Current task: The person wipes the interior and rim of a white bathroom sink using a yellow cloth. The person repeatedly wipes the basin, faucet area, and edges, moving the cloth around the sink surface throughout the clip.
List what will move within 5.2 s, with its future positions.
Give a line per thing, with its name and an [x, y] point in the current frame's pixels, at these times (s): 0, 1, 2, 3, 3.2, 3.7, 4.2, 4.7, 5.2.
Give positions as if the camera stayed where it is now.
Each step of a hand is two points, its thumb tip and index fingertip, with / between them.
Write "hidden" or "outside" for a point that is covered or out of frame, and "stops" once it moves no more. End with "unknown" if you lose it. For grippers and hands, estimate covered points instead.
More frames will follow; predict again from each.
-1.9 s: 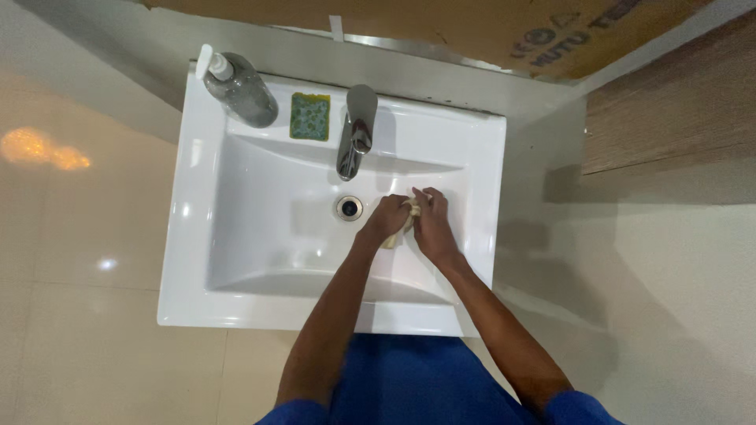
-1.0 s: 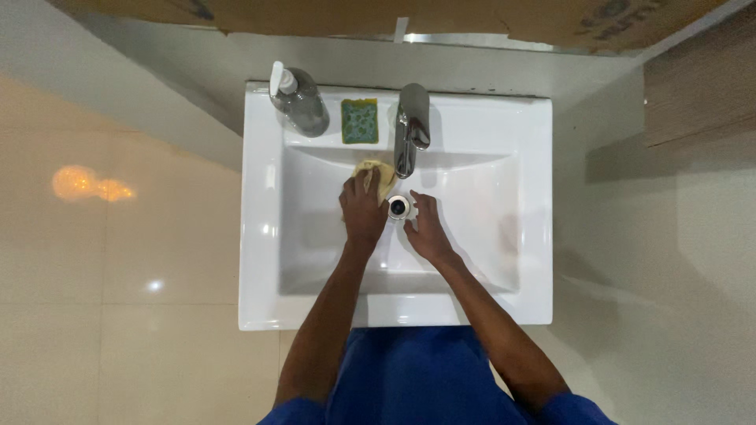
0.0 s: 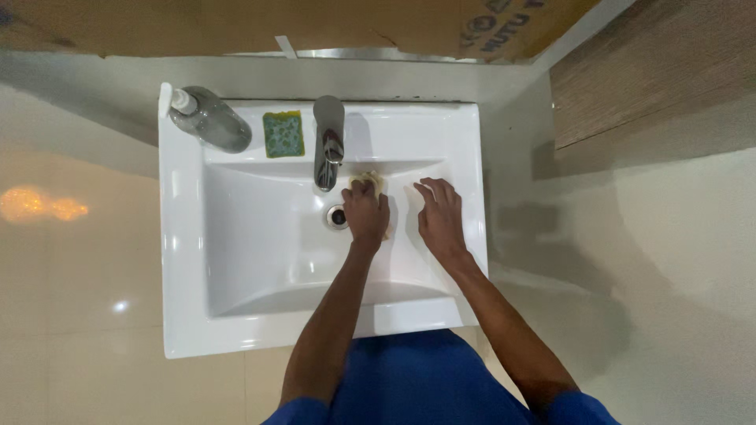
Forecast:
yellow cloth: [370, 189] [465, 165] [418, 174] [383, 186] [370, 188] [305, 190] [262, 190] [199, 179] [223, 192]
left hand: [382, 197]/[372, 188] [473, 184]/[470, 165] [410, 190]/[422, 171] [369, 200]/[384, 187] [363, 196]/[374, 189] [308, 199]/[316, 191] [268, 204]/[268, 196] [236, 207]/[230, 190] [250, 209]/[252, 195]
right hand: [427, 211]/[417, 185] [469, 187]/[478, 154] [424, 197]/[431, 167] [389, 206]/[390, 178] [383, 206]/[383, 178] [332, 206]/[325, 185] [291, 210]/[281, 186] [251, 210]/[241, 179] [273, 216]/[260, 191]

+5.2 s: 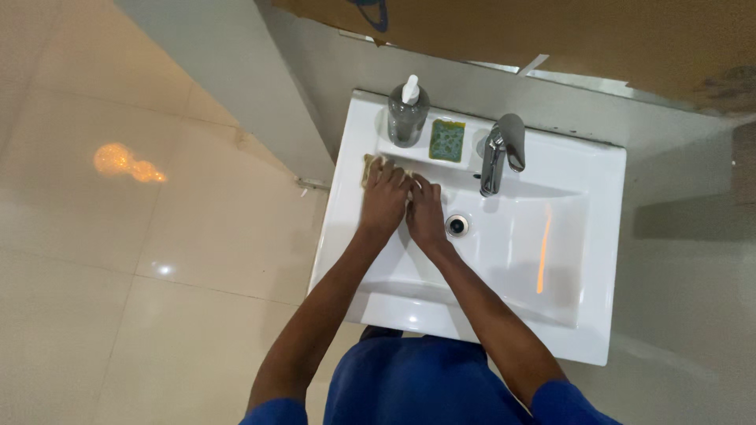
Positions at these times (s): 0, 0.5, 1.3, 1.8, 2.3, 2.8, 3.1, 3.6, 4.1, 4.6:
yellow cloth: [380, 172] [391, 214] [409, 271] [419, 271] [409, 273] [400, 276] [405, 276] [437, 280] [489, 286] [529, 300]
left hand: [400, 194]/[406, 181] [400, 230]/[407, 216] [403, 274]/[402, 271] [408, 273]/[409, 264] [401, 278]/[404, 264] [391, 272]/[395, 260] [398, 270]/[403, 261] [428, 282]/[436, 269] [483, 290]/[494, 273] [532, 307]/[535, 287]
right hand: [413, 206]/[410, 180] [424, 236]/[412, 218] [419, 277]/[421, 279] [415, 288]/[424, 277] [421, 283]/[418, 273] [404, 281]/[401, 266] [408, 284]/[406, 271] [447, 290]/[441, 277] [503, 298]/[503, 287] [551, 311]/[547, 298]

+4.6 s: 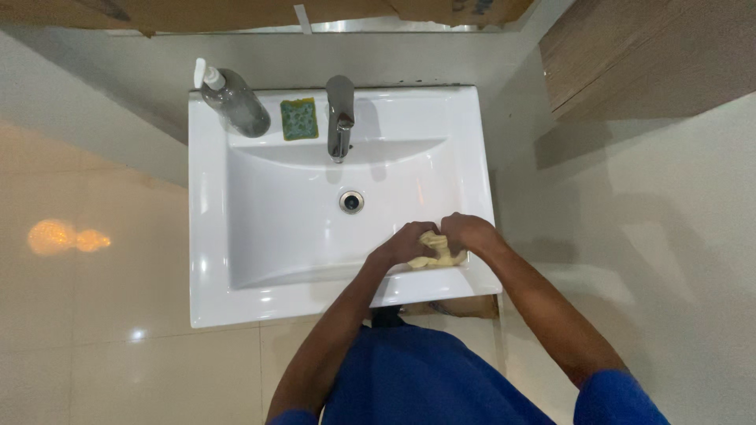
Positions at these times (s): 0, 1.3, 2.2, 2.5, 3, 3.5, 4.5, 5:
yellow cloth: [436, 251] [272, 179] [211, 200] [205, 164] [199, 108] [193, 134] [214, 222] [212, 263]
left hand: [436, 257]/[438, 237] [253, 196]/[268, 168] [242, 220]/[210, 182] [224, 175]/[190, 142] [204, 135]/[192, 94] [212, 158]/[216, 124] [242, 246]/[248, 219] [249, 270]/[238, 245]
right hand: [458, 256]/[454, 245] [314, 218]/[314, 175] [242, 200]/[224, 177] [223, 171]/[217, 144] [227, 181]/[214, 148] [248, 196]/[233, 166] [284, 260]/[270, 242] [274, 285]/[267, 273]

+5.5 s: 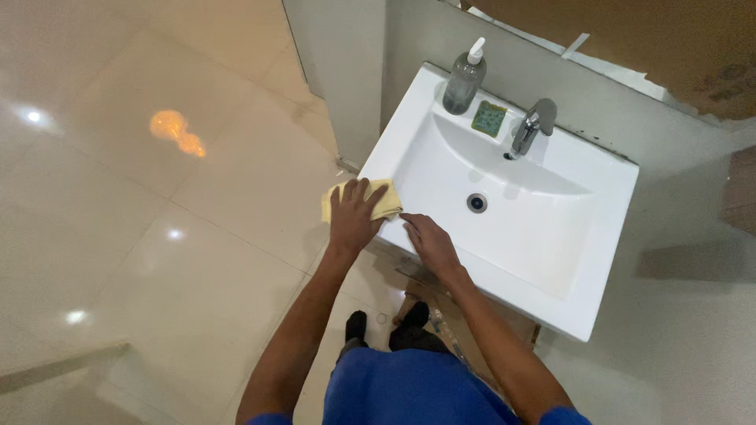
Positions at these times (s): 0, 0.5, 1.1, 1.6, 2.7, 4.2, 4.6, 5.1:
yellow cloth: [361, 201] [369, 207] [388, 219] [431, 243] [506, 284] [644, 171] [623, 160] [621, 163]
left hand: [386, 219]/[384, 185] [396, 221]/[385, 186] [408, 228]/[393, 198] [452, 248]/[441, 231] [531, 297]/[528, 277] [634, 182]/[649, 165] [634, 183]/[653, 164] [622, 176]/[639, 162]
right hand: [405, 226]/[403, 216] [406, 245]/[418, 218] [422, 284]/[434, 250] [478, 298]/[496, 274] [556, 316]/[565, 299] [603, 233]/[616, 221] [599, 232]/[608, 221] [595, 232]/[601, 224]

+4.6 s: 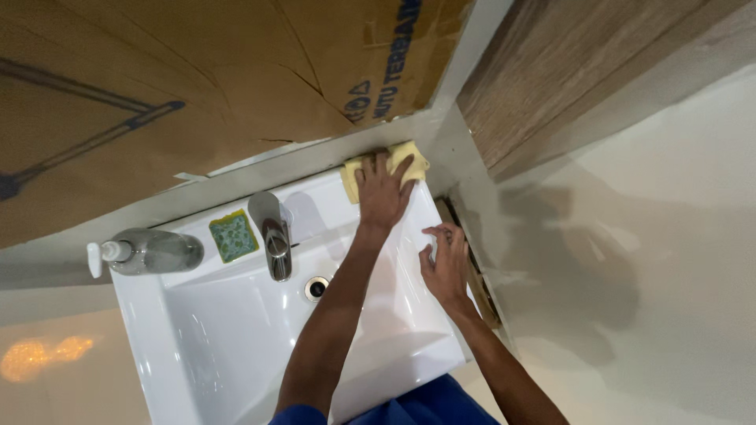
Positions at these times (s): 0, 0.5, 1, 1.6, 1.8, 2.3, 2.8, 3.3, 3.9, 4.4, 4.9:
yellow cloth: [385, 170] [388, 170] [396, 199] [429, 245] [430, 261] [447, 292] [435, 269] [360, 192] [346, 190] [403, 166] [377, 171]
left hand: [413, 180]/[410, 153] [400, 179]/[400, 156] [417, 217]/[422, 186] [448, 265]/[456, 233] [451, 281]/[457, 248] [466, 308]/[466, 279] [447, 274]/[432, 234] [379, 209]/[352, 182] [371, 188]/[351, 165] [426, 185]/[440, 160] [393, 183]/[404, 168]
right hand: [429, 248]/[426, 232] [426, 251]/[423, 240] [446, 261]/[445, 249] [478, 295]/[476, 277] [481, 303]/[477, 278] [491, 289]/[485, 271] [483, 261]/[473, 235] [394, 229]/[385, 208] [397, 189]/[395, 169] [444, 164]/[447, 150] [406, 175]/[400, 162]

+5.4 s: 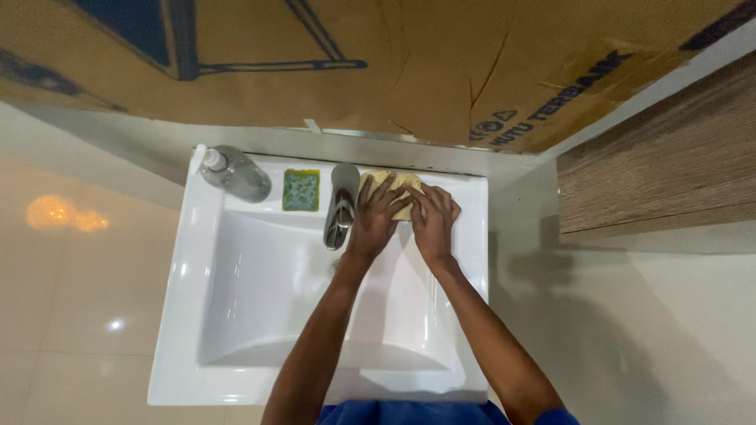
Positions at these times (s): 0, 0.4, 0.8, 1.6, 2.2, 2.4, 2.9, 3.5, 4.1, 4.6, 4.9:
yellow cloth: [392, 192] [397, 200] [418, 188] [419, 179] [411, 195] [409, 209] [415, 229] [458, 200] [460, 208] [462, 250] [461, 273]
left hand: [396, 212]/[410, 195] [406, 222]/[422, 205] [423, 202]/[440, 184] [416, 185]/[424, 172] [418, 211]/[425, 191] [418, 222]/[421, 205] [417, 243]/[425, 225] [450, 215]/[463, 190] [458, 230]/[476, 203] [461, 275]/[475, 244] [456, 295]/[470, 266]
right hand: [413, 203]/[407, 187] [424, 212]/[419, 195] [440, 211]/[445, 177] [432, 203]/[428, 168] [426, 213]/[423, 190] [424, 226]/[421, 204] [429, 245]/[427, 223] [471, 216]/[473, 187] [478, 234]/[471, 203] [479, 272]/[473, 245] [476, 295]/[468, 269]

